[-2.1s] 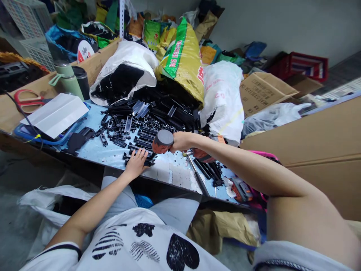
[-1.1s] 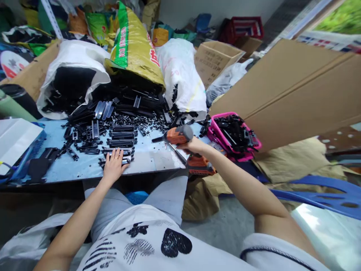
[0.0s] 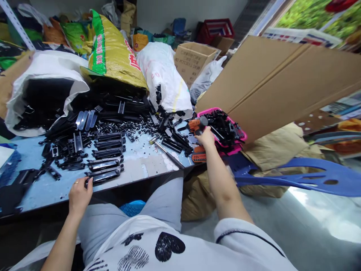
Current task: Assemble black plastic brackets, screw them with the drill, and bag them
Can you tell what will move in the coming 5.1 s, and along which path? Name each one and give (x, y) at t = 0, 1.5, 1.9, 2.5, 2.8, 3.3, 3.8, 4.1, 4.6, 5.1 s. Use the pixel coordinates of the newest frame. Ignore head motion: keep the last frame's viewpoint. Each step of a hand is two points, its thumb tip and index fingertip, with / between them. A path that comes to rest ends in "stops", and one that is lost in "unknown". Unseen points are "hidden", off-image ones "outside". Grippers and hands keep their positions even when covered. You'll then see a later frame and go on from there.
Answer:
bunch of assembled black brackets: (108, 157) (110, 179) (104, 202) outside hidden hidden hidden hidden hidden hidden
black plastic bracket body: hidden hidden hidden hidden hidden (80, 139) (136, 162) (132, 160) (132, 166) (129, 161)
small black plastic link: hidden hidden hidden hidden hidden (63, 166) (117, 171) (113, 168) (120, 163) hidden
left hand: (92, 178)/(90, 177) (95, 194)/(98, 191) (80, 229)/(82, 221) outside (50, 185)/(46, 183) (61, 168)/(60, 164) (119, 173)/(119, 171) (111, 173)/(112, 165) (121, 167)/(120, 158) (122, 166)/(121, 157)
right hand: (195, 136)/(205, 129) (103, 169)/(102, 162) (89, 203)/(83, 187) (56, 267)/(52, 253) (65, 208)/(64, 204) (76, 142)/(81, 136) (137, 165)/(131, 157) (134, 163)/(132, 150) (125, 162)/(121, 154) (127, 165)/(122, 153)

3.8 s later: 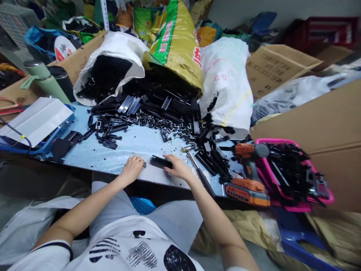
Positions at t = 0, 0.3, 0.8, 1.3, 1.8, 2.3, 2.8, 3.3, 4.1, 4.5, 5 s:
black plastic bracket body: (161, 163) (160, 159) (158, 166) (158, 160) (154, 155) (155, 160) (144, 163) (144, 163) (152, 165) stops
black plastic forked arm: hidden hidden hidden hidden hidden hidden (210, 135) (172, 176) (175, 172) stops
small black plastic link: (143, 164) (140, 160) (150, 159) hidden hidden hidden hidden hidden (146, 174) stops
left hand: (144, 167)/(145, 166) (138, 164)/(141, 157) (151, 164)/(152, 154) (154, 165)/(156, 155) (153, 157)/(155, 148) (156, 161)/(165, 161) (158, 168)/(160, 162) (163, 179)/(162, 165) (176, 140)/(175, 139) (162, 144)/(161, 142) (138, 162)/(138, 157)
right hand: (164, 167)/(161, 156) (164, 166)/(167, 151) (157, 161)/(153, 150) (159, 166)/(158, 152) (156, 161)/(157, 146) (223, 132)/(227, 132) (206, 141)/(205, 139) (170, 180)/(172, 176) (185, 140)/(186, 138) (182, 136)/(181, 134) (177, 141)/(175, 141)

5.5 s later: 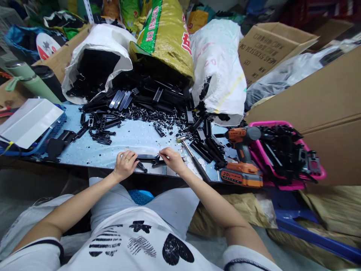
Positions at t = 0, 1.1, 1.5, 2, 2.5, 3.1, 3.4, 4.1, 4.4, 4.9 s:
black plastic bracket body: (146, 158) (159, 181) (135, 128) stops
black plastic bracket body: hidden hidden hidden (167, 123) (165, 154) (156, 150) (157, 148) (158, 159) (158, 152) (157, 152)
small black plastic link: hidden hidden hidden (160, 135) (142, 145) (150, 153) hidden hidden hidden hidden
left hand: (138, 161)/(140, 155) (147, 180)/(162, 160) (151, 130)/(151, 124) (156, 135)/(158, 136) (139, 147)/(142, 141) (147, 157)/(150, 148) (147, 154)/(150, 144) (148, 158)/(156, 156) (146, 156)/(152, 151) (147, 144)/(147, 138)
right hand: (160, 154)/(159, 154) (138, 161)/(133, 153) (164, 110)/(166, 107) (168, 133)/(168, 128) (158, 148)/(171, 138) (157, 156)/(153, 144) (153, 155)/(152, 142) (208, 122)/(210, 120) (207, 113)/(208, 112) (192, 137)/(188, 133)

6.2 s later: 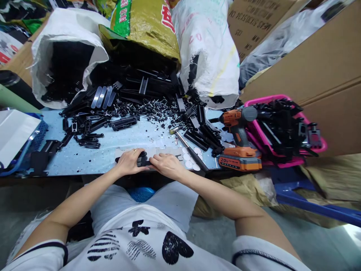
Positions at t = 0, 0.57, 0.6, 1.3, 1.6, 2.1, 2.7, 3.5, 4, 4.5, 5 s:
black plastic bracket body: (131, 160) (140, 154) (140, 154) (140, 154) (139, 154) (140, 155) (139, 155) (141, 155) (137, 156) (135, 158) (151, 203)
black plastic forked arm: (159, 160) (160, 158) (156, 159) (156, 159) (156, 159) (156, 159) (156, 159) (160, 158) (152, 159) (151, 162) hidden
left hand: (148, 167)/(145, 152) (152, 126)/(153, 124) (151, 122)/(152, 120) (121, 148)/(122, 149) (125, 152)/(124, 153) (128, 153)/(127, 154) (132, 166)/(125, 169) (143, 164)/(143, 154) (138, 152)/(131, 154) (136, 154)/(130, 157) (149, 193)/(149, 180)
right hand: (150, 166)/(153, 162) (157, 152)/(159, 150) (158, 149)/(159, 147) (153, 148)/(152, 148) (154, 153)/(151, 155) (155, 150)/(151, 153) (141, 161)/(137, 152) (154, 163)/(158, 149) (147, 164)/(158, 155) (147, 168)/(156, 157) (128, 171)/(127, 168)

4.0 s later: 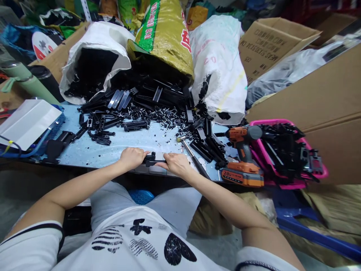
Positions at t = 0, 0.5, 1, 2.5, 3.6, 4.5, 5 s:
black plastic bracket body: (144, 157) (143, 159) (155, 204) (132, 135) stops
black plastic bracket body: hidden hidden hidden (154, 159) (153, 156) (152, 163) (144, 159)
small black plastic link: hidden hidden hidden (133, 150) (141, 151) hidden hidden
left hand: (147, 153)/(139, 155) (146, 155)/(138, 158) (156, 193)/(155, 182) (128, 156)/(131, 154) (143, 152)/(145, 144) (146, 164)/(152, 154) (141, 161)/(144, 155)
right hand: (155, 166)/(165, 159) (155, 169)/(164, 161) (137, 170)/(136, 167) (152, 162)/(151, 153) (151, 149)/(148, 143) (191, 138)/(192, 133) (186, 157)/(185, 157)

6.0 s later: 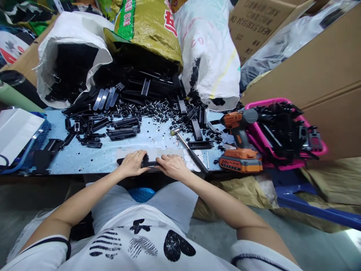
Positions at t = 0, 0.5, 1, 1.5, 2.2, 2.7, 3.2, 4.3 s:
black plastic bracket body: (133, 160) (142, 157) (142, 157) (142, 157) (141, 158) (141, 158) (135, 161) (133, 158)
left hand: (149, 168)/(147, 156) (159, 133)/(160, 130) (152, 126)/(149, 128) (126, 149)/(125, 154) (123, 148)/(122, 153) (121, 149)/(121, 154) (122, 152)/(125, 151) (134, 167)/(133, 168)
right hand: (156, 166)/(159, 162) (160, 166)/(163, 162) (173, 128)/(171, 126) (159, 148)/(158, 146) (151, 158)/(150, 155) (138, 145)/(140, 139) (131, 161)/(124, 153) (131, 164)/(128, 155)

